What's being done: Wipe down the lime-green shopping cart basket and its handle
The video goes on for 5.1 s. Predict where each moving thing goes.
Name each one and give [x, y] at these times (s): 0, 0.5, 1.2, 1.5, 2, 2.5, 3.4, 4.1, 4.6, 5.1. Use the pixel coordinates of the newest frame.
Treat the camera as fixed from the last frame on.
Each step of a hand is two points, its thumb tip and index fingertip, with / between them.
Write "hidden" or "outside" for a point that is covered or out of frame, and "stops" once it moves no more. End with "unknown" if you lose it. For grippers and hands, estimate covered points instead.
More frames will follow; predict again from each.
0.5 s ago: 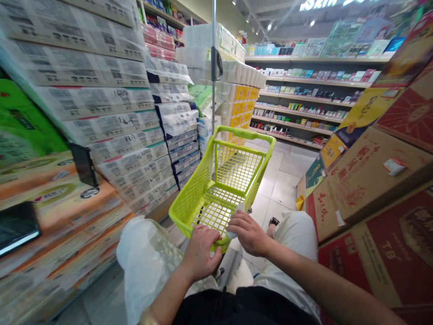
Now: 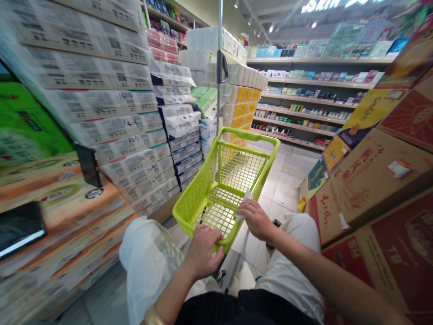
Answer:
lime-green shopping cart: [227, 190] [227, 190] [225, 186] [224, 184] [224, 182] [225, 178] [233, 170] [236, 167] [240, 164] [243, 164]
white wipe: [244, 204] [253, 189] [237, 197] [248, 187] [240, 190] [238, 188] [238, 177] [233, 171] [277, 159] [244, 167]
left hand: [221, 247]/[222, 247] [216, 237]/[215, 243] [208, 220]/[209, 219] [221, 216]/[220, 199] [221, 219]/[221, 210] [218, 212]/[219, 205] [215, 188]/[216, 190] [214, 177]/[210, 185] [217, 172]/[212, 179] [216, 165]/[213, 174]
right hand: [244, 213]/[235, 213] [250, 200]/[240, 197] [236, 208]/[224, 203] [250, 195]/[237, 189] [240, 203]/[229, 197] [237, 199]/[226, 192] [236, 187]/[227, 180] [223, 182]/[218, 174] [273, 164]/[267, 158] [241, 172]/[235, 167]

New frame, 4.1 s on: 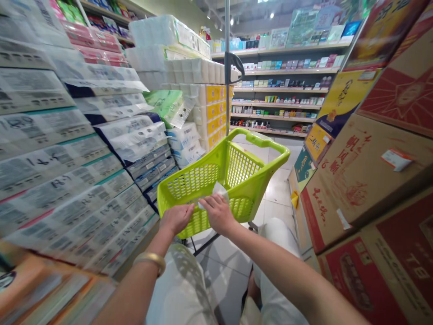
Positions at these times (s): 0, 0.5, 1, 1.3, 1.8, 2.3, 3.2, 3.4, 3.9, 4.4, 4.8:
lime-green shopping cart: [220, 183] [224, 178] [228, 176] stops
white wipe: [216, 192] [264, 167] [228, 182] [270, 163] [223, 182] [272, 163] [272, 170] [241, 186] [266, 174] [210, 198] [261, 177]
left hand: [194, 204]/[192, 213] [197, 195]/[194, 203] [195, 186]/[195, 196] [198, 187]/[196, 194] [197, 191]/[194, 197] [197, 192]/[196, 199] [199, 193]/[198, 199] [199, 193]/[197, 200] [200, 193]/[198, 202] [195, 192]/[192, 202] [199, 194]/[196, 204]
right hand: [206, 208]/[198, 200] [262, 174]/[253, 167] [226, 189]/[219, 185] [272, 167]/[263, 163] [215, 193]/[210, 187] [273, 170]/[265, 160] [270, 179]/[265, 166] [240, 193]/[232, 186] [262, 181]/[257, 174] [210, 206]/[203, 200] [259, 184]/[254, 176]

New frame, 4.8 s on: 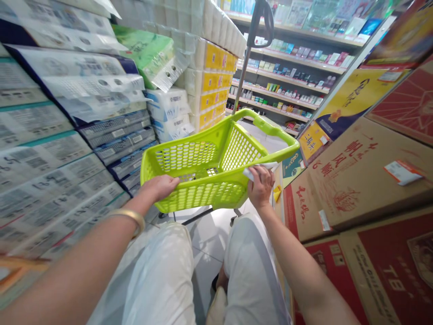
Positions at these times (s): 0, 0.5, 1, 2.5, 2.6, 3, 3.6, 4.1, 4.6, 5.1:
lime-green shopping cart: [216, 166] [216, 166] [214, 166] [213, 166] [212, 166] [208, 169] [194, 168] [181, 172] [187, 174] [210, 177]
white wipe: [256, 171] [198, 188] [225, 172] [283, 150] [283, 152] [270, 163] [264, 182] [248, 193] [275, 173] [288, 154]
left hand: [179, 179]/[174, 190] [179, 179]/[174, 190] [178, 180]/[173, 191] [173, 175]/[174, 182] [170, 172]/[172, 175] [206, 170]/[205, 154] [243, 193]/[238, 180] [239, 192]/[237, 185] [243, 199]/[239, 195] [261, 214]/[254, 214]
right hand: [252, 178]/[248, 168] [197, 197]/[190, 191] [221, 182]/[212, 176] [287, 151]/[281, 151] [286, 154]/[279, 153] [273, 168]/[267, 164] [267, 187]/[254, 180] [254, 202]/[237, 190] [280, 174]/[267, 164] [294, 155]/[281, 147]

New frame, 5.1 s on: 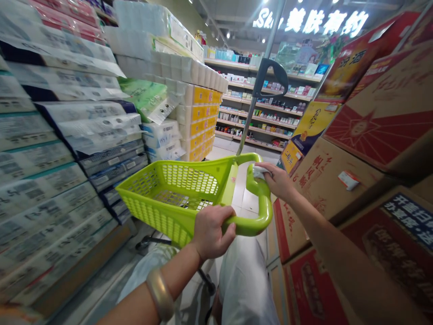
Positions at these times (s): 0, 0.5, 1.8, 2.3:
lime-green shopping cart: [194, 196] [212, 190] [212, 184] [213, 183]
white wipe: [260, 172] [265, 174] [204, 167] [233, 174]
left hand: [236, 224]/[232, 226] [225, 207]/[223, 218] [204, 173]/[196, 180] [203, 173]/[196, 177]
right hand: [265, 172]/[254, 166] [270, 178]/[261, 175] [201, 168]/[205, 176] [229, 173]/[230, 176]

